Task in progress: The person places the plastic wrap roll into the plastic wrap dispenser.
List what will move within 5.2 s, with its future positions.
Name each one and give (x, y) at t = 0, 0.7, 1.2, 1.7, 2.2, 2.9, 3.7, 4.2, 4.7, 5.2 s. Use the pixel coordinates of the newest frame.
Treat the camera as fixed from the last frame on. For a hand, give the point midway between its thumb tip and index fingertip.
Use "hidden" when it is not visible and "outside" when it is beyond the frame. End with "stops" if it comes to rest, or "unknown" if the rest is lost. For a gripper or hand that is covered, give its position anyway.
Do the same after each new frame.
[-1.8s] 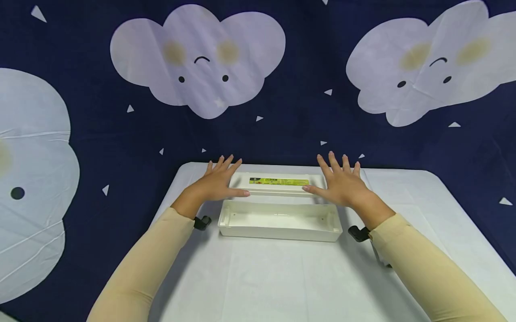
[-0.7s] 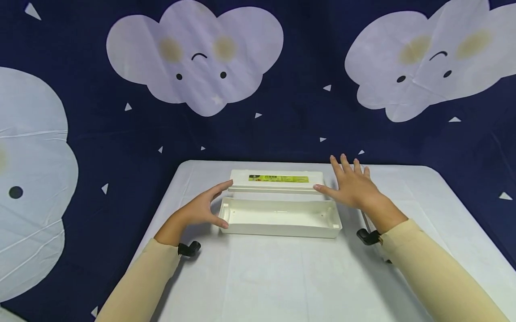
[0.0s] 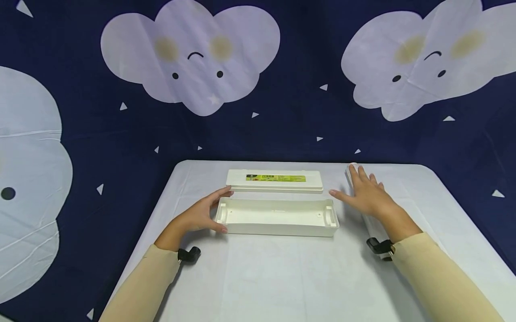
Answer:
plastic wrap roll: (368, 210) (368, 210) (368, 210) (368, 210) (368, 210) (371, 210) (371, 209) (371, 205) (367, 201) (361, 196)
right hand: (343, 177) (355, 184) (360, 189) (363, 199) (368, 203) (371, 203) (371, 205) (371, 199) (367, 195) (361, 191)

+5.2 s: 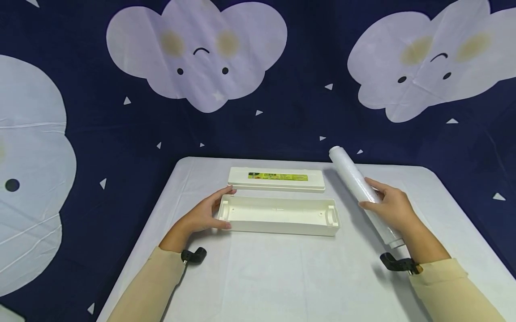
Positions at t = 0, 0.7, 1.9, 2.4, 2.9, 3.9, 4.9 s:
plastic wrap roll: (364, 196) (355, 193) (335, 194) (326, 192) (319, 196) (301, 202) (289, 211)
right hand: (364, 191) (354, 189) (334, 192) (327, 192) (320, 198) (306, 204) (294, 210)

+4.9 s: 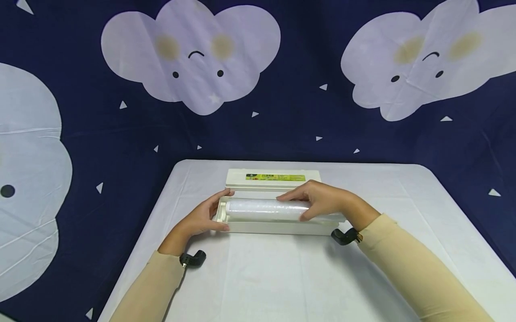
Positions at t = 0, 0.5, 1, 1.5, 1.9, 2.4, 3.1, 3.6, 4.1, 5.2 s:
right hand: (291, 210) (288, 212) (284, 211) (280, 212) (279, 212) (279, 213) (279, 214) (279, 214) (279, 214) (299, 199)

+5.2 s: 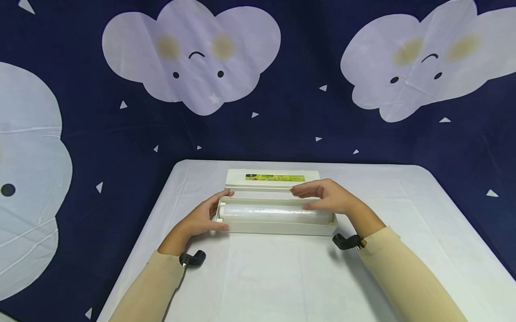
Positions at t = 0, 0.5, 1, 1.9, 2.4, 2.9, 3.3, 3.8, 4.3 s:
left hand: (231, 209) (230, 210) (231, 210) (230, 210) (221, 186) (224, 174) (229, 173) (233, 177) (235, 179)
right hand: (298, 200) (318, 195) (324, 208) stops

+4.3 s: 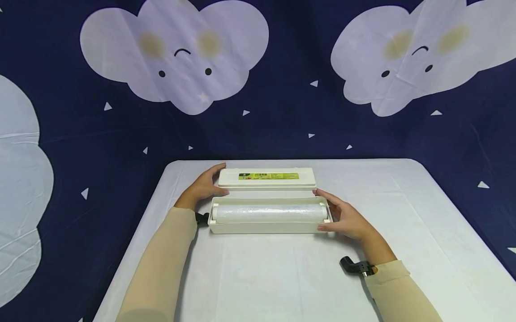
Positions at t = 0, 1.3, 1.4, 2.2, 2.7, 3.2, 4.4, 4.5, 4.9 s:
right hand: (318, 210) (320, 208) (323, 204) (317, 178) (307, 176) (308, 176) (315, 171) (316, 171) (320, 181)

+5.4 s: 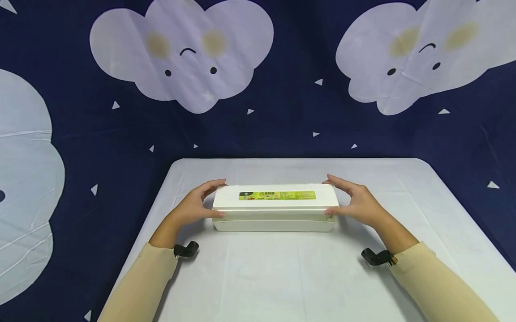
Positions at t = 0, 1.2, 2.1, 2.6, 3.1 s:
white dispenser lid with green label: (276, 197) (276, 205) stops
left hand: (225, 197) (226, 206) stops
right hand: (327, 194) (327, 206) (326, 206) (326, 205) (325, 209)

